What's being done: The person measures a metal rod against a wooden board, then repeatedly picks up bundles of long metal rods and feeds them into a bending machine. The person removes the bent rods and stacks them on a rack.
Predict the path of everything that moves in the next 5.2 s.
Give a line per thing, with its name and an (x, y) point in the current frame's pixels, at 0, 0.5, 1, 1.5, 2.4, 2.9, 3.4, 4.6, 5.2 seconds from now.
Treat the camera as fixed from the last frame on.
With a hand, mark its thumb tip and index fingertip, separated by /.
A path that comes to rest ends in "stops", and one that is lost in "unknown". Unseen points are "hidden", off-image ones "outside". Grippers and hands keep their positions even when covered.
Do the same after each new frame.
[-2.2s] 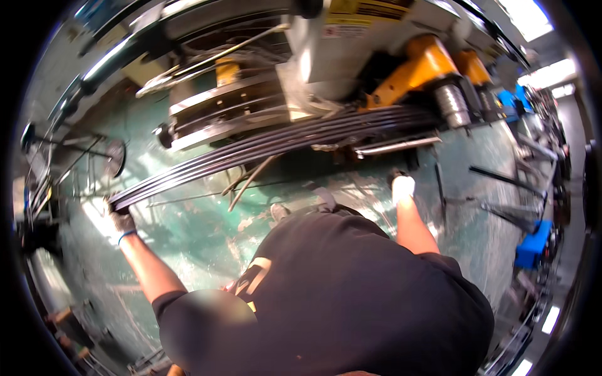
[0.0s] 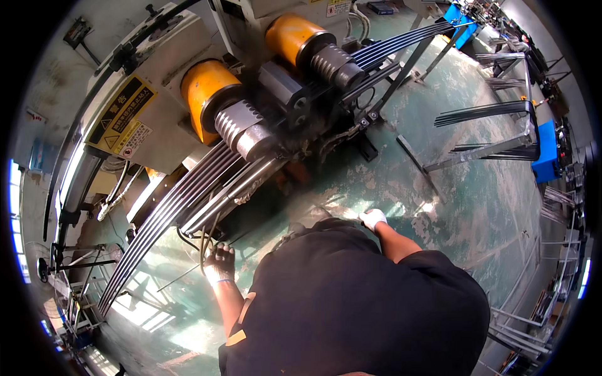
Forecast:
bundle of black metal rods: (221, 158) (221, 158) (194, 168) (199, 149) (271, 146) (270, 147) (268, 150) (279, 133) (316, 137)
left hand: (214, 252)/(220, 246) (139, 264)/(146, 246) (62, 248)/(66, 235) (40, 120)/(42, 108) (116, 26)/(112, 18) (105, 30)/(100, 26) (94, 15)/(100, 3) (52, 84)/(58, 52) unknown
right hand: (359, 213)/(365, 217) (333, 152)/(333, 149) (332, 101)/(331, 97) outside unknown

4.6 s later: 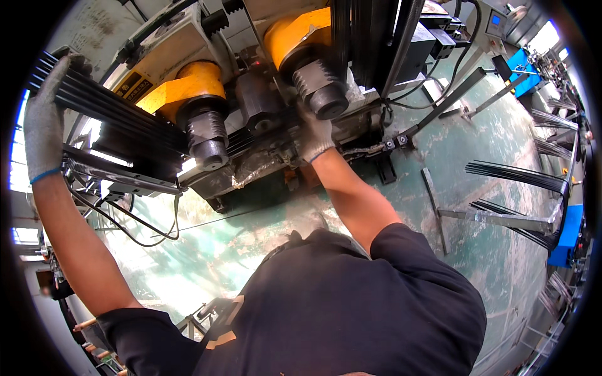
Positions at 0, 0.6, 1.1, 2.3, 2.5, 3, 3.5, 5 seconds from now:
bundle of black metal rods: (263, 143) (283, 168) (479, 264) (556, 193) (556, 193) hidden hidden hidden
U-shaped black metal rod: hidden hidden hidden (567, 211) (548, 213) (381, 372) outside outside
right hand: (301, 115)/(296, 101) (313, 127)/(312, 120) (497, 236)/(494, 234) (561, 201)/(562, 199) (549, 217)/(553, 205) (393, 372)/(382, 368) outside outside

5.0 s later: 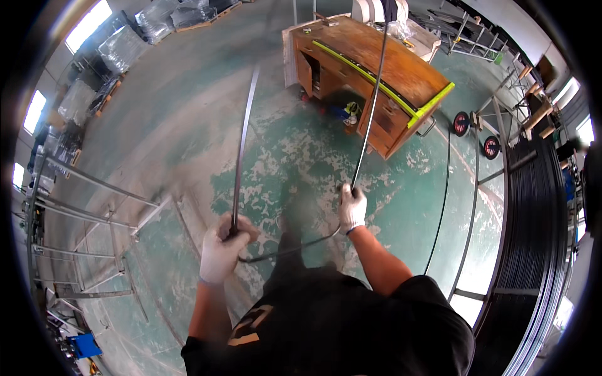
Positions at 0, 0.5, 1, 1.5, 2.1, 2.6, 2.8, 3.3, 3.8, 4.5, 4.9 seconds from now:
U-shaped black metal rod: (292, 249) (278, 101) (274, 42) (274, 24) (292, 32) (296, 34) (296, 35) (295, 35) (295, 34) (285, 37) (265, 50)
left hand: (246, 235)/(248, 225) (239, 93)/(238, 92) (244, 44)/(243, 46) (250, 24)/(250, 25) (269, 33)/(269, 35) (272, 37)/(271, 39) (272, 38)/(270, 40) (272, 38)/(271, 39) (271, 38)/(270, 40) (259, 44)/(259, 45) (240, 58)/(238, 62)
right hand: (344, 186)/(338, 192) (318, 65)/(320, 67) (290, 18)/(292, 20) (289, 7)/(290, 10) (298, 21)/(300, 23) (300, 24)/(302, 26) (300, 24)/(301, 26) (300, 22)/(300, 25) (299, 22)/(300, 25) (287, 23)/(288, 24) (249, 40)/(251, 42)

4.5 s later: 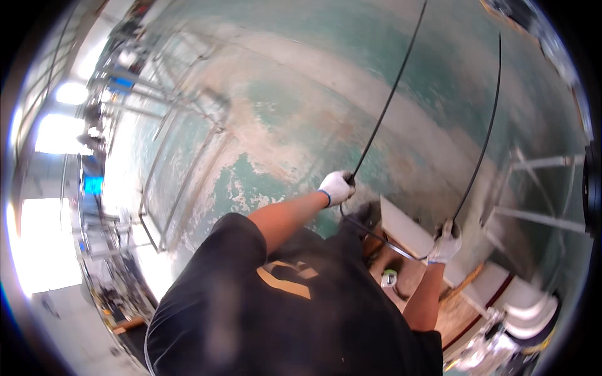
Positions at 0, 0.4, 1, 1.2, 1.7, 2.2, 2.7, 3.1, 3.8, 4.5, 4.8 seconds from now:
U-shaped black metal rod: (378, 238) (285, 231) (153, 240) (137, 249) (119, 276) (108, 279) (101, 278) (93, 266) (84, 244) (81, 228) hidden
left hand: (352, 190)/(352, 188) (238, 206)/(240, 201) (129, 253)/(132, 254) (124, 267)/(128, 266) (119, 295)/(119, 292) (109, 291)/(108, 287) (112, 285)/(112, 283) (108, 277)/(109, 276) (108, 266)/(108, 266) (105, 262)/(105, 262) (101, 258)/(101, 257)
right hand: (449, 220)/(449, 220) (335, 175)/(337, 177) (166, 214)/(176, 216) (137, 229)/(151, 231) (114, 260)/(121, 260) (106, 267)/(109, 266) (100, 271)/(101, 270) (94, 262)/(95, 261) (85, 241)/(86, 240) (82, 226)/(81, 224) (85, 232)/(84, 228)

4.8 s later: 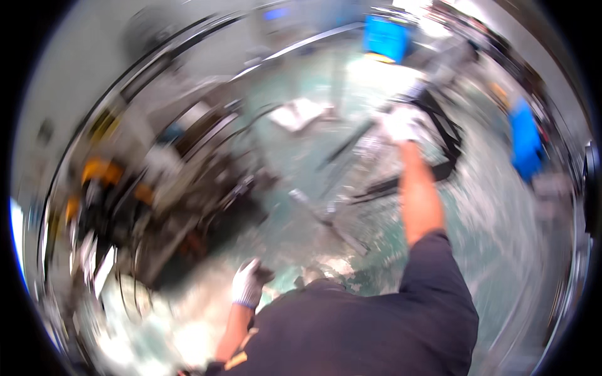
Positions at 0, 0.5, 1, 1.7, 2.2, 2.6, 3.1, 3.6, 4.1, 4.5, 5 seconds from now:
bundle of black metal rods: hidden hidden hidden hidden hidden hidden hidden outside (123, 341) (101, 287) (98, 243)
left hand: (256, 261)/(259, 263) (223, 320)/(228, 319) outside outside outside outside outside unknown
right hand: (379, 115)/(394, 112) (318, 111)/(328, 105) (133, 360)/(123, 352) unknown

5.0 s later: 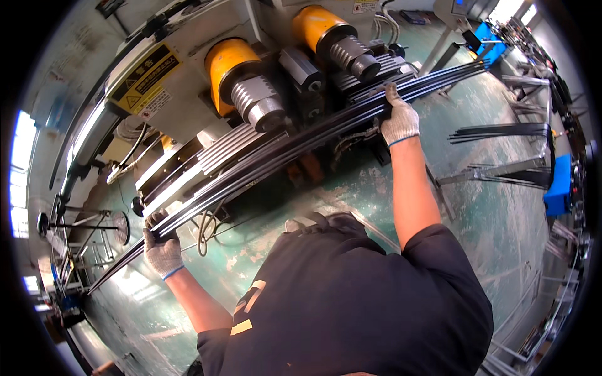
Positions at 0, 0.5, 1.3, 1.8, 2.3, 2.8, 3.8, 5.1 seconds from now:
bundle of black metal rods: (296, 143) (293, 144) (257, 156) (265, 155) (254, 157) (189, 196) (181, 202) (280, 171)
left hand: (145, 228)/(147, 218) (151, 204)/(161, 200) (156, 192)/(163, 185) (151, 205)/(156, 195) (157, 197)/(170, 183) (107, 259)/(109, 252) (104, 263)/(102, 259) (163, 249)/(172, 242)
right hand: (392, 87)/(383, 90) (331, 92)/(328, 90) (322, 93)/(317, 93) (329, 100)/(329, 96) (347, 117)/(347, 110) (336, 190)/(336, 195) (298, 200)/(299, 208) (315, 202)/(323, 205)

